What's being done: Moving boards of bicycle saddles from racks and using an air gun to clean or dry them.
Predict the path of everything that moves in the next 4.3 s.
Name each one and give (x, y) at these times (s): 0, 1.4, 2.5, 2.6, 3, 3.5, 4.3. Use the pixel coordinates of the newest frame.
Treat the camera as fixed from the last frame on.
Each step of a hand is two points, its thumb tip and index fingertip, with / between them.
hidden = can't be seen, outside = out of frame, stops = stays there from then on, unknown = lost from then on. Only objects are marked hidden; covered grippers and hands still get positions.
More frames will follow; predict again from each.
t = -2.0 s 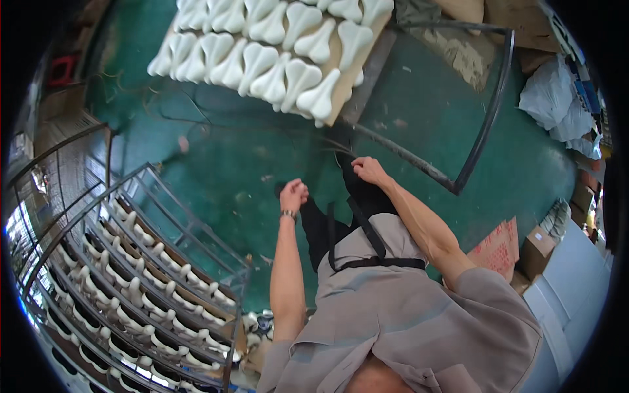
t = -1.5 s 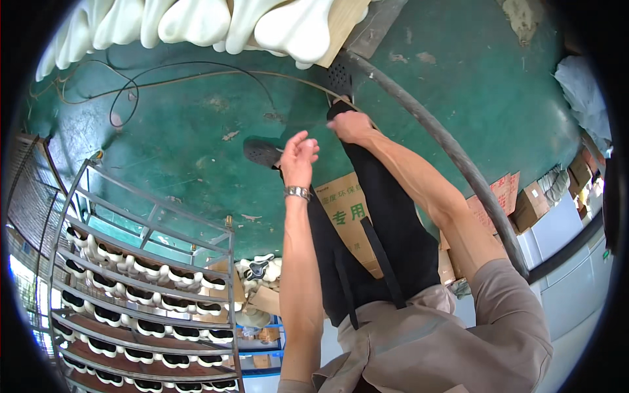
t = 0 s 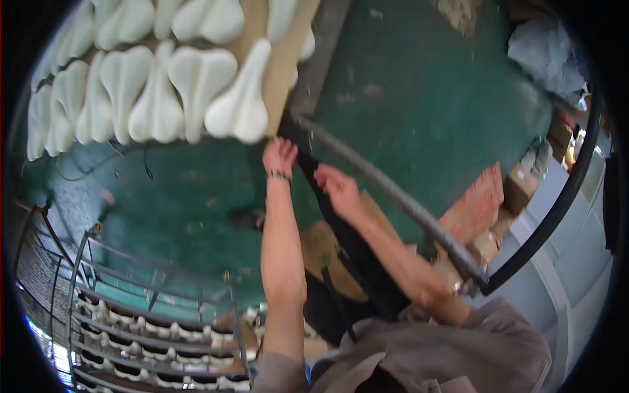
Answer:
wooden board of white bicycle saddles: (167, 71) (167, 71) (156, 100) (148, 126) (142, 193) (159, 244) (189, 256)
left hand: (280, 137)/(282, 136) (275, 134)/(275, 133) (258, 266)/(259, 262) (265, 283)/(267, 281) (282, 304)/(283, 302) (275, 307)/(275, 306) (300, 289)/(302, 290)
right hand: (333, 180)/(326, 165) (313, 147)/(310, 158) (369, 9)/(354, 2) (382, 26)/(363, 17) (354, 58)/(332, 51) (288, 212)/(271, 187) (282, 264)/(276, 242)

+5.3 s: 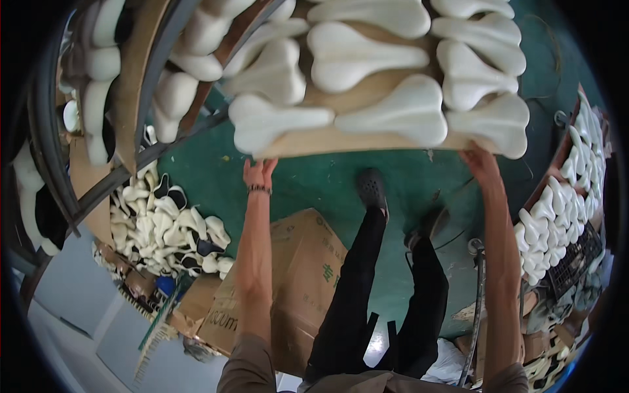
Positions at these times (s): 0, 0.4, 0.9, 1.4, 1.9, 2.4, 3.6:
wooden board of white bicycle saddles: (378, 69) (358, 44) (354, 60) (349, 44) (305, 37) (294, 31) (286, 21)
left hand: (248, 158)/(242, 154) (285, 108)/(276, 99) (295, 111)/(279, 99) (247, 163)/(234, 147) (260, 211)/(256, 197) (283, 143)/(288, 132) (224, 115)/(231, 107)
right hand: (464, 139)/(459, 135) (433, 123)/(427, 123) (492, 118)/(489, 118) (390, 132)/(394, 116) (275, 134)/(301, 123) (341, 1)/(337, 3) (363, 102)/(364, 103)

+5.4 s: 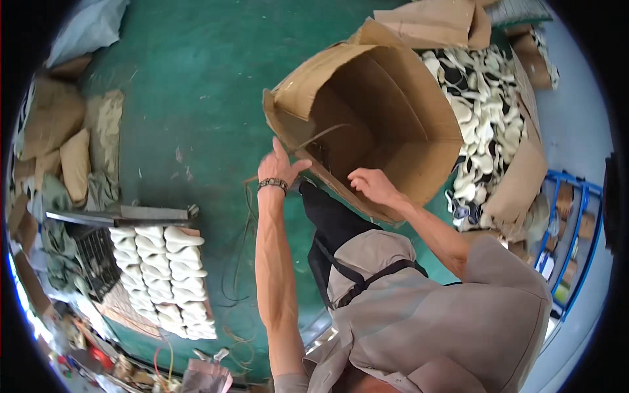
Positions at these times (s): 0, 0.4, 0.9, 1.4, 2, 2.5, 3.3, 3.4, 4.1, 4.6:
spray gun with green nozzle: hidden hidden hidden hidden (350, 188) (165, 228) (183, 375) (184, 378) hidden outside
silver spray gun: hidden hidden hidden hidden hidden (286, 28) (221, 211) (219, 212) (216, 164) hidden
pair of yellowish air hoses: (319, 136) (345, 205) (296, 224) (343, 256) (291, 298) (291, 337) (218, 388) (219, 388) outside outside
left hand: (304, 157)/(278, 142) (329, 230)/(327, 220) (264, 273)/(252, 249) (349, 282)/(351, 255) (380, 341)/(381, 325) (313, 386)/(312, 378) (216, 374)/(194, 364) (218, 377)/(200, 364) (264, 376)/(265, 375) (264, 378)/(269, 377)
right hand: (356, 184)/(350, 181) (364, 158)/(361, 166) (327, 168)/(326, 177) (352, 262)/(344, 261) (344, 184)/(350, 183) (269, 244)/(266, 233) (199, 390)/(190, 385) outside/(193, 390) outside outside

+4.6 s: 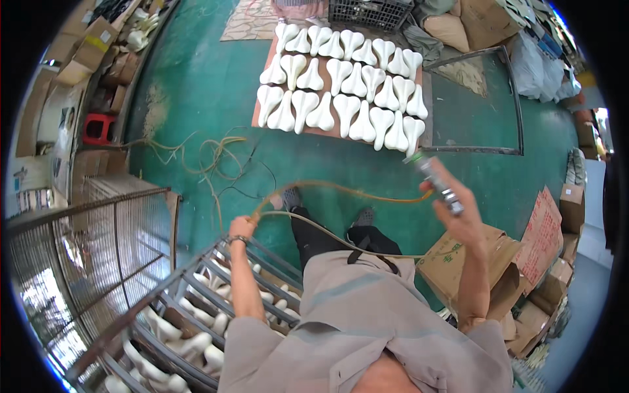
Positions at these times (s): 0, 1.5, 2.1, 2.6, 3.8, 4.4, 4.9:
spray gun with green nozzle: (437, 184) (254, 127) (282, 129) (283, 134) (341, 143) (384, 133) (387, 151)
pair of yellowish air hoses: (305, 201) (252, 189) (257, 193) (260, 196) (317, 203) (344, 198) (352, 205)
left hand: (259, 216)/(253, 221) (259, 220)/(252, 228) (261, 221)/(254, 229) (263, 222)/(255, 230) (312, 226)/(302, 236) (331, 222)/(319, 232) (338, 227)/(326, 235)
right hand: (440, 204)/(431, 165) (264, 132)/(253, 113) (287, 136)/(280, 116) (291, 143)/(281, 118) (356, 152)/(339, 129) (391, 145)/(382, 121) (397, 160)/(385, 135)

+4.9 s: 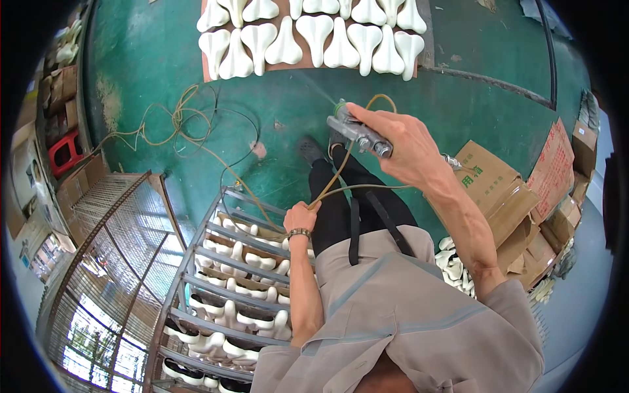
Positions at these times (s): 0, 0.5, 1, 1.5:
spray gun with green nozzle: (359, 132) (383, 140) (386, 133) (413, 152)
pair of yellowish air hoses: (324, 193) (318, 205) (324, 212) (358, 208)
left hand: (319, 202)/(308, 212) (309, 210)/(297, 218) (313, 215)/(301, 221) (343, 216)/(331, 222)
right hand: (378, 143)/(352, 106) (389, 157)/(380, 118) (390, 145)/(387, 109) (419, 166)/(410, 136)

